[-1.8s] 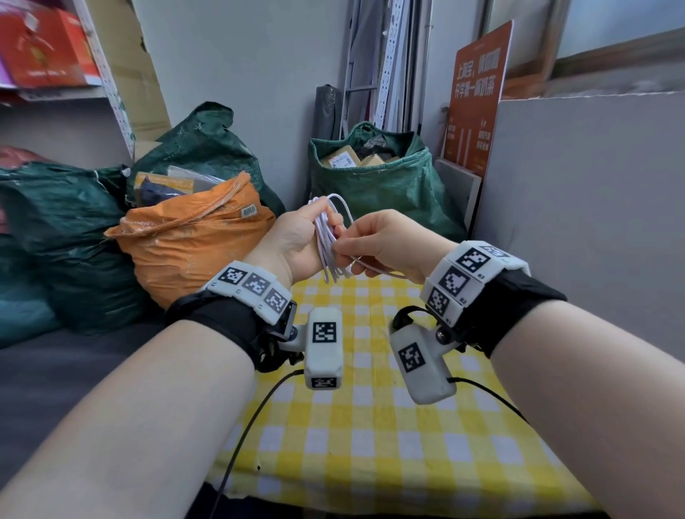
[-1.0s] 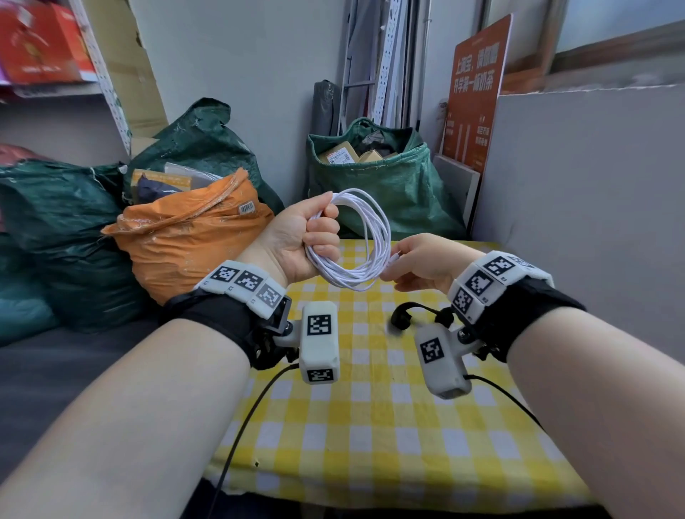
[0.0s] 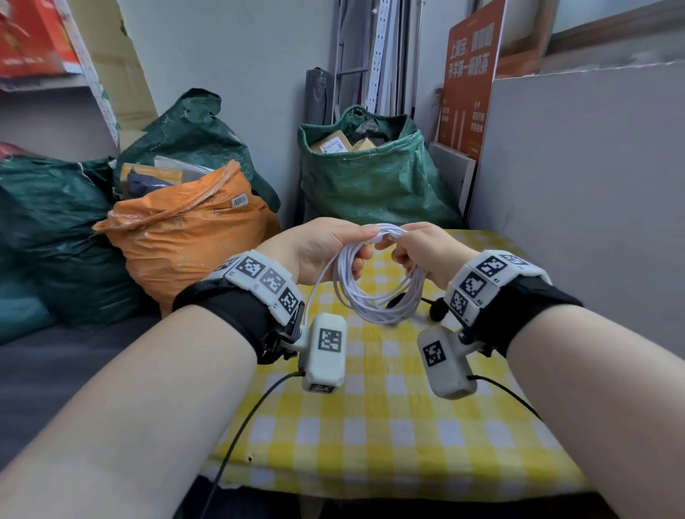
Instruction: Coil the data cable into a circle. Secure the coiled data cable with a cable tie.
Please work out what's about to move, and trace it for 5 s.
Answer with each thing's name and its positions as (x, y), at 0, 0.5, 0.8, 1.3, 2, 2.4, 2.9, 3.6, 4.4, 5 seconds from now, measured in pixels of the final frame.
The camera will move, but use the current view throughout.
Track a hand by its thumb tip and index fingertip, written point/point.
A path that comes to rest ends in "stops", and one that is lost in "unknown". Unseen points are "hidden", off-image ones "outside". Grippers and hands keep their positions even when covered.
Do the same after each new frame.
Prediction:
white data cable: (379, 274) (386, 279) (384, 287) (399, 288) (398, 276) (387, 286) (373, 292) (365, 289) (327, 265) (325, 265)
black velcro cable tie: (424, 302) (424, 302) (424, 302) (424, 302) (424, 302) (424, 302) (423, 309) (388, 258) (351, 227) (369, 274)
left hand: (376, 229)/(380, 246) (382, 230)/(383, 253) (389, 241)/(387, 262) (406, 259)/(403, 263) (400, 249)/(401, 252) (401, 237)/(395, 252) (385, 247)/(393, 256) (390, 233)/(384, 247) (327, 215)/(325, 218) (332, 217)/(336, 221)
right hand: (402, 247)/(383, 253) (415, 265)/(393, 257) (420, 264)/(392, 242) (413, 265)/(399, 267) (418, 259)/(412, 256) (399, 281)/(409, 276) (425, 320)/(428, 307) (379, 245)/(372, 219) (379, 241)/(369, 253) (379, 271)/(381, 273)

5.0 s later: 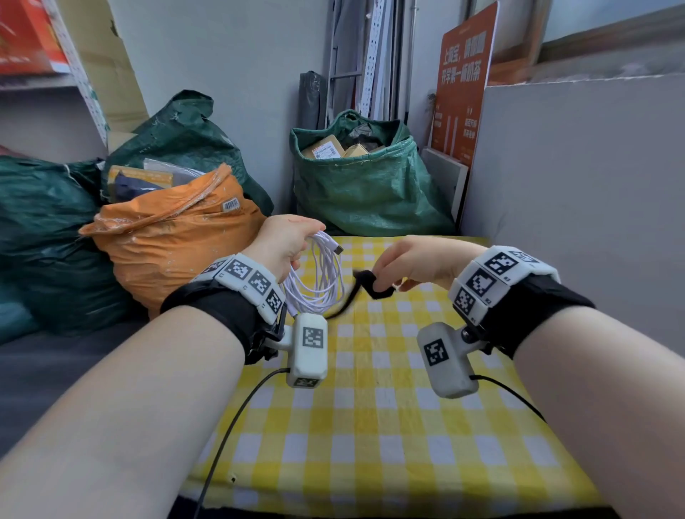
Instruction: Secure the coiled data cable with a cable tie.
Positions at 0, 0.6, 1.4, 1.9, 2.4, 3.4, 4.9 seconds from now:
white data cable: (314, 275) (338, 294) (355, 292) (355, 286) (356, 274) (370, 286) (360, 287)
black velcro cable tie: (358, 287) (393, 279) (356, 283) (355, 277) (355, 281) (345, 243) (352, 268)
left hand: (321, 226)/(325, 230) (355, 230)/(355, 251) (354, 240)/(353, 237) (354, 238)/(355, 242) (340, 257)/(354, 229) (343, 210)/(345, 219) (355, 263)/(352, 227)
right hand: (369, 283)/(370, 285) (374, 234)/(367, 229) (347, 249)/(350, 253) (354, 244)/(352, 244) (367, 242)/(357, 234) (365, 247)/(358, 252) (347, 230)/(349, 237)

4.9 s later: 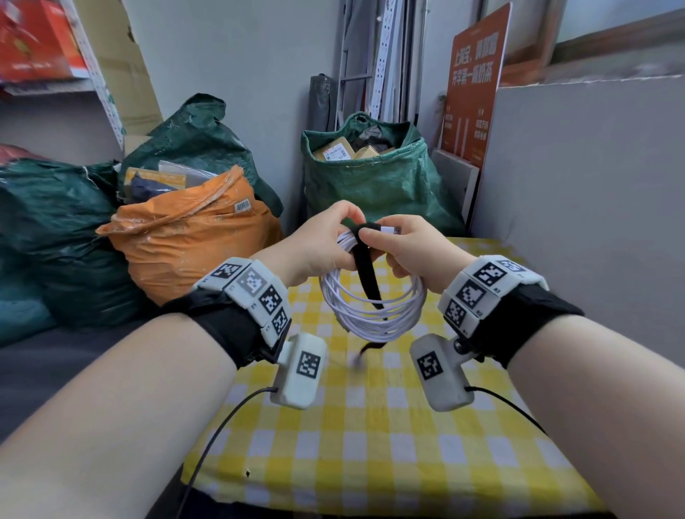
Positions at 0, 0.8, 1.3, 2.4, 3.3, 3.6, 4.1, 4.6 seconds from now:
white data cable: (372, 287) (372, 294) (380, 293) (381, 283) (364, 281) (344, 293) (345, 311) (350, 294)
black velcro cable tie: (366, 268) (388, 287) (356, 257) (362, 247) (359, 260) (366, 252) (377, 253) (372, 261)
left hand: (368, 263)/(365, 228) (366, 241)/(376, 238) (327, 228)/(324, 219) (357, 255)/(363, 232) (355, 238)/(368, 241) (334, 255)/(342, 240) (365, 242)/(360, 261) (356, 260)/(364, 249)
right hand: (361, 231)/(362, 237) (370, 233)/(369, 245) (358, 245)/(371, 255) (371, 228)/(368, 238) (347, 264)/(360, 284) (359, 228)/(379, 250) (372, 210)/(358, 230) (362, 224)/(355, 262)

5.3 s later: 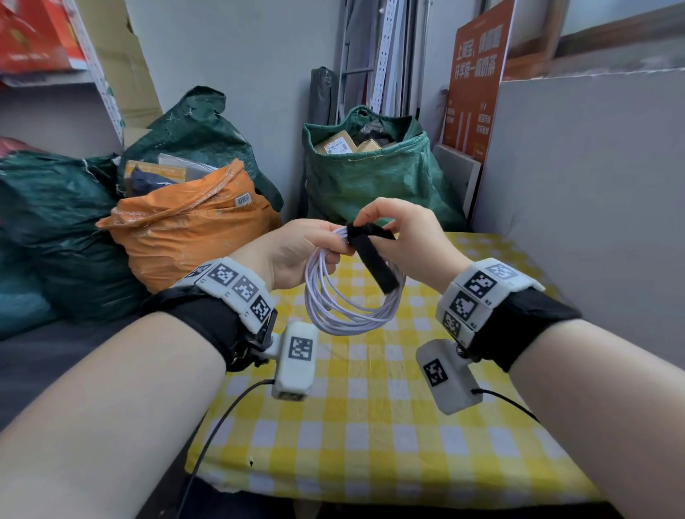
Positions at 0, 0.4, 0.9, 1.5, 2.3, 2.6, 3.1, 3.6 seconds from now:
white data cable: (354, 282) (365, 264) (360, 283) (362, 283) (363, 275) (373, 277) (400, 266) (393, 279)
black velcro cable tie: (370, 250) (380, 210) (403, 246) (398, 260) (395, 238) (412, 246) (429, 234) (402, 249)
left hand: (349, 251)/(357, 246) (349, 233)/(362, 234) (373, 246)/(370, 248) (369, 243)/(371, 251) (364, 228)/(367, 250) (374, 229)/(375, 247) (394, 219)/(399, 235) (376, 256)/(383, 263)
right hand: (362, 240)/(359, 226) (376, 222)/(377, 216) (389, 218)/(404, 210) (375, 250)/(372, 252) (387, 210)/(378, 225) (405, 225)/(402, 231) (430, 208)/(419, 243) (418, 273)/(424, 260)

